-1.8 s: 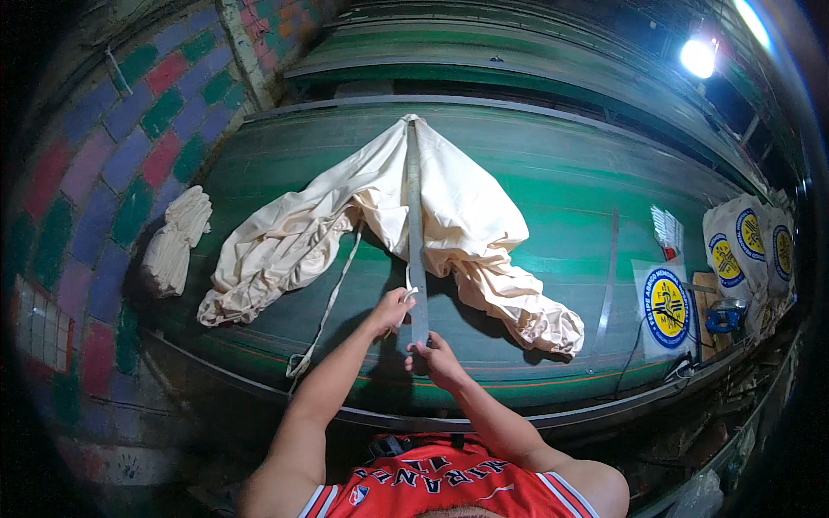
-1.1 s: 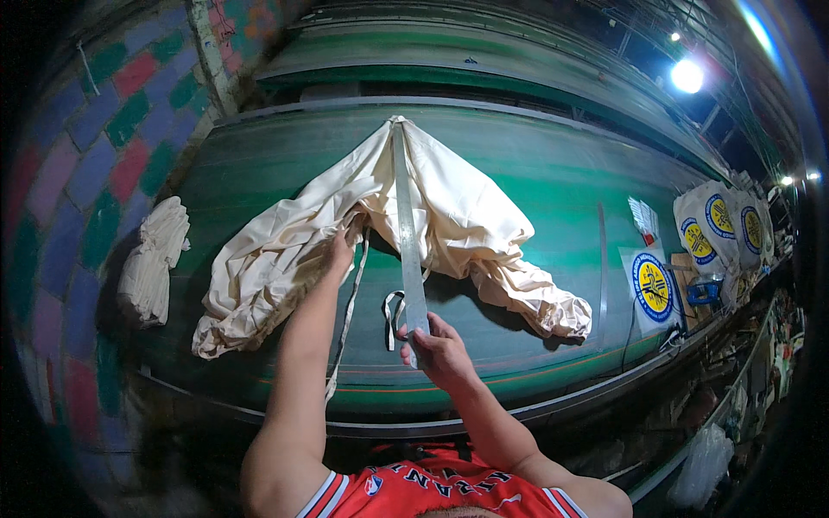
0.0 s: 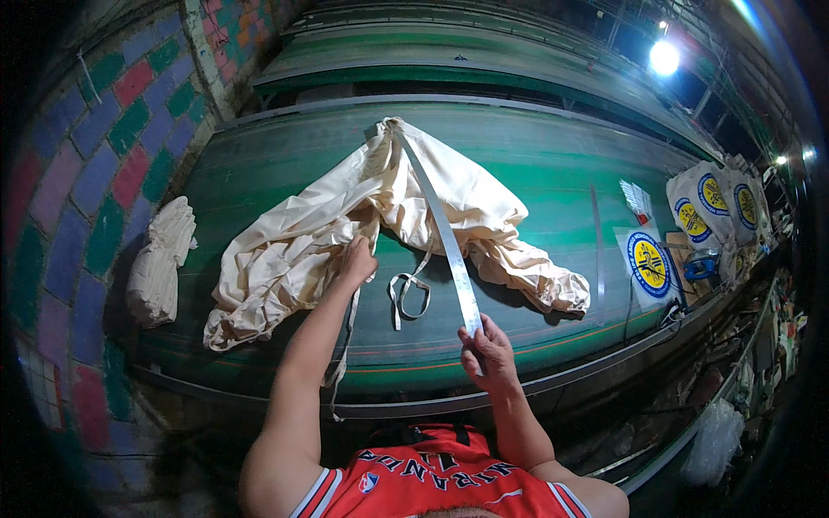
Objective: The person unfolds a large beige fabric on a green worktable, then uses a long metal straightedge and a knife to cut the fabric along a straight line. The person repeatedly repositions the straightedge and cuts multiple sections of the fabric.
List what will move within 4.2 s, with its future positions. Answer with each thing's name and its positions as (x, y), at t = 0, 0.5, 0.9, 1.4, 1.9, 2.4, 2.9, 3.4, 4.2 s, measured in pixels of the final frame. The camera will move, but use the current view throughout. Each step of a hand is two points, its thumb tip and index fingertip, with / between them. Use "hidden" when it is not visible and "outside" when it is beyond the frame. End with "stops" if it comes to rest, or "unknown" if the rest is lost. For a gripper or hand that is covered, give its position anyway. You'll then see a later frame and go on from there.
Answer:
large beige fabric: (382, 214) (388, 202) (388, 222) (394, 216) (393, 224) (388, 229) (387, 234) (389, 234) (398, 221)
long steel straightedge: (446, 233) (458, 227) (451, 232) (454, 232) (460, 239) (429, 273) (430, 272) (428, 258) (497, 245)
left hand: (368, 259)/(367, 250) (380, 234)/(385, 221) (383, 278)/(383, 260) (393, 253)/(396, 243) (392, 280)/(396, 267) (384, 287)/(389, 272) (384, 293)/(390, 274) (376, 297)/(379, 286) (417, 272)/(411, 268)
right hand: (480, 329)/(469, 318) (480, 329)/(473, 311) (472, 323)/(467, 309) (474, 344)/(469, 326) (481, 333)/(475, 318) (453, 390)/(452, 389) (457, 387)/(456, 391) (449, 352)/(450, 357) (515, 379)/(513, 379)

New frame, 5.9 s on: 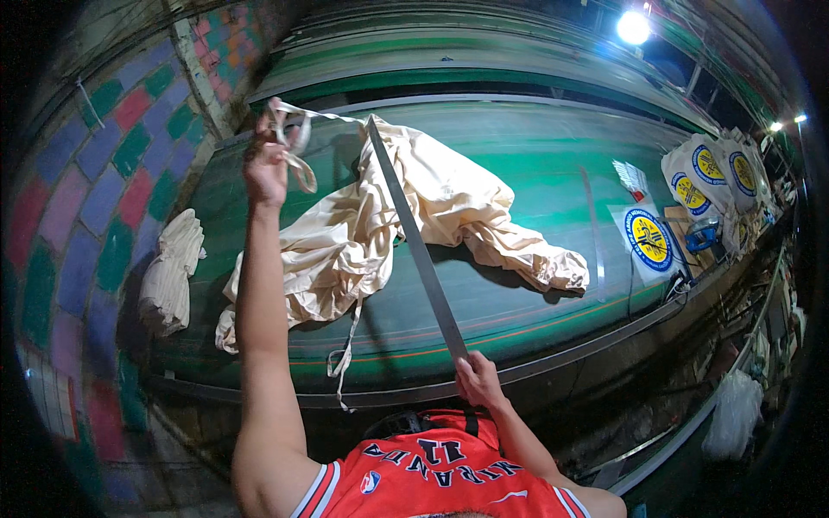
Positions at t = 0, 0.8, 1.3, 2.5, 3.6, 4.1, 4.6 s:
large beige fabric: (382, 227) (392, 205) (404, 196) (434, 233) (412, 278) (413, 282) (417, 272)
long steel straightedge: (417, 246) (450, 207) (458, 183) (452, 213) (452, 249) stops
left hand: (274, 146)/(274, 106) (353, 219)/(354, 220) (412, 201)/(414, 203) (489, 370)/(490, 357) (349, 401)/(332, 392) (351, 377)/(341, 358) (377, 367)/(359, 361)
right hand: (462, 361)/(461, 367) (465, 262)/(462, 263) (472, 254)/(464, 251) (457, 297)/(453, 293) (532, 310)/(543, 306) (541, 334)/(543, 312) (576, 306)/(578, 304)

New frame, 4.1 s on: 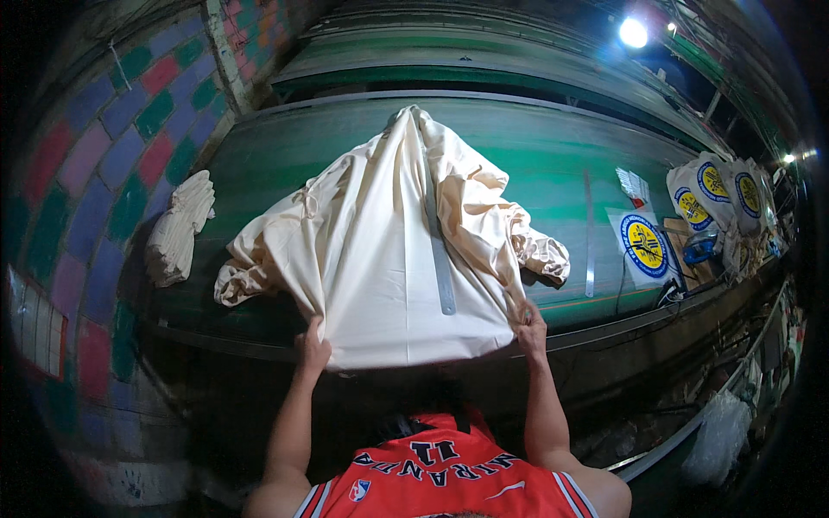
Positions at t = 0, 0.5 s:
left hand: (326, 336)/(320, 317) (351, 327)/(335, 320)
right hand: (517, 322)/(521, 300) (557, 301)/(560, 299)

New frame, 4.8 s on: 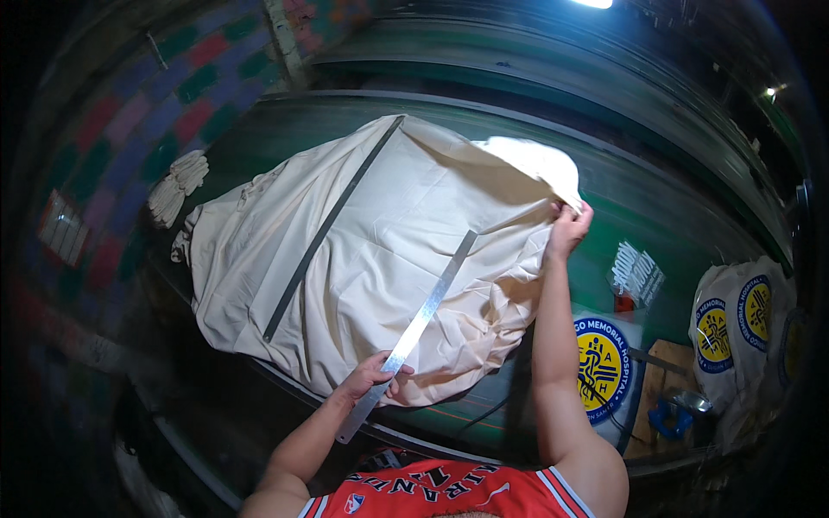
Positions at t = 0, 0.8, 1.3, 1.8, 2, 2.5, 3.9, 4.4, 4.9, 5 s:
large beige fabric: (376, 259) (367, 256) (362, 254) (362, 262) (359, 261) (356, 264) (348, 262) (348, 262) (332, 256) (334, 252)
shorter steel ruler: (411, 333) (499, 247) (514, 263) (529, 219) (542, 206) (495, 248) (322, 269) (245, 268) (254, 255) (259, 252)
left hand: (395, 371)/(403, 359) (505, 250)/(510, 247) (449, 340)/(447, 338) (441, 405)/(455, 396) (448, 407)/(462, 403) (475, 410)/(477, 387) (264, 372)/(267, 366) (222, 362)/(224, 355) (189, 297)/(192, 293) (190, 276)/(191, 270)
right hand: (567, 205)/(570, 200) (480, 301)/(471, 304) (500, 317)/(497, 323) (534, 259)/(531, 270) (549, 238)/(546, 248) (492, 305)/(489, 309) (317, 335)/(321, 340) (254, 319)/(260, 325) (250, 306)/(254, 313) (252, 306)/(256, 312)

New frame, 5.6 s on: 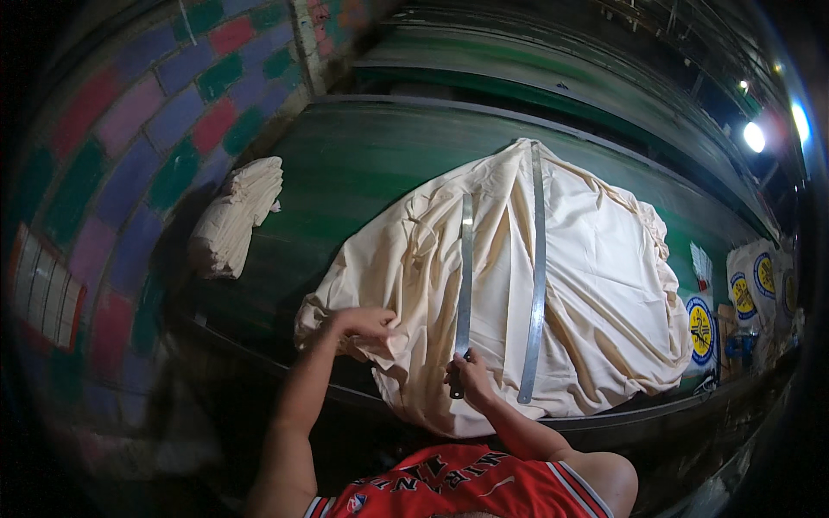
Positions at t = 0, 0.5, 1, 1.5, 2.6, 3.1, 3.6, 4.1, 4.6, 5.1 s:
large beige fabric: (499, 285) (512, 282) (529, 287) (505, 266) (515, 274) (495, 262) (493, 268) (488, 263) stops
shorter steel ruler: (466, 287) (457, 287) (450, 302) (435, 291) (430, 272) (405, 233) (412, 245) (404, 215) (395, 175) (417, 217)
left hand: (388, 325)/(389, 319) (374, 250)/(372, 250) (417, 260)/(426, 263) (315, 161)/(309, 157) (365, 224)/(360, 210) (305, 196)/(304, 188) (308, 212)/(306, 202) (308, 206)/(304, 196) (351, 290)/(358, 276) (362, 309)/(370, 306)
right hand: (456, 353)/(457, 357) (446, 361)/(443, 368) (430, 374)/(426, 381) (422, 380)/(420, 386) (408, 364)/(404, 371) (401, 276)/(399, 287) (395, 315)/(398, 322) (398, 267)/(401, 276) (398, 209)/(400, 218) (427, 270)/(426, 275)

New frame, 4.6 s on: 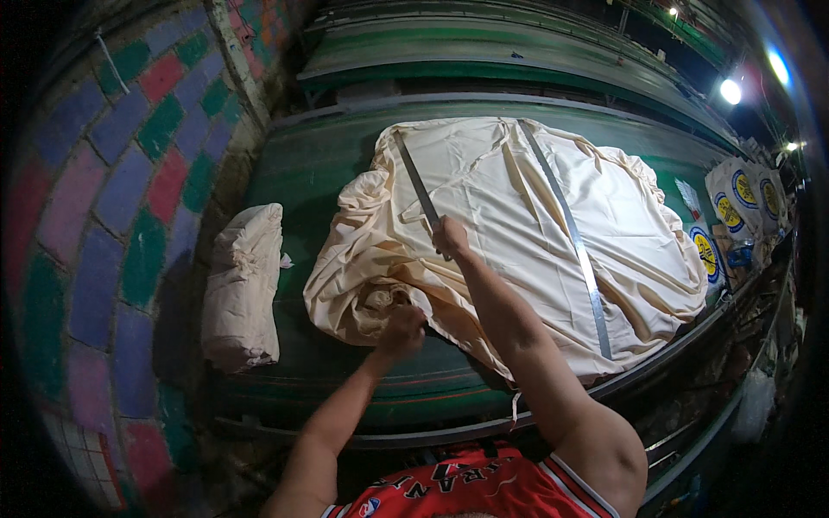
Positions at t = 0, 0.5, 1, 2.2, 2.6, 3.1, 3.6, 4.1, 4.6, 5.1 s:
large beige fabric: (505, 246) (511, 250) (516, 266) (568, 279) (517, 244) (517, 244) (517, 244) (517, 244) (644, 257) (656, 269)
shorter steel ruler: (420, 190) (457, 229) (467, 255) (621, 308) (657, 332) (672, 319) (697, 283) (700, 271) (707, 265) (709, 268)
left hand: (420, 329)/(424, 313) (433, 343)/(440, 337) (424, 384)/(423, 374) (513, 385)/(507, 378) (621, 378)/(619, 368) (664, 349)/(664, 343) (696, 306)/(695, 303) (684, 320)/(678, 319) (653, 337)/(655, 332) (651, 365)/(655, 362)
right hand: (435, 227)/(437, 235) (487, 281)/(484, 286) (497, 321)/(493, 322) (631, 383)/(624, 382) (655, 394)/(649, 390) (670, 383)/(666, 377) (695, 354)/(694, 345) (707, 316)/(705, 311) (711, 316)/(715, 309) (686, 335)/(685, 332)

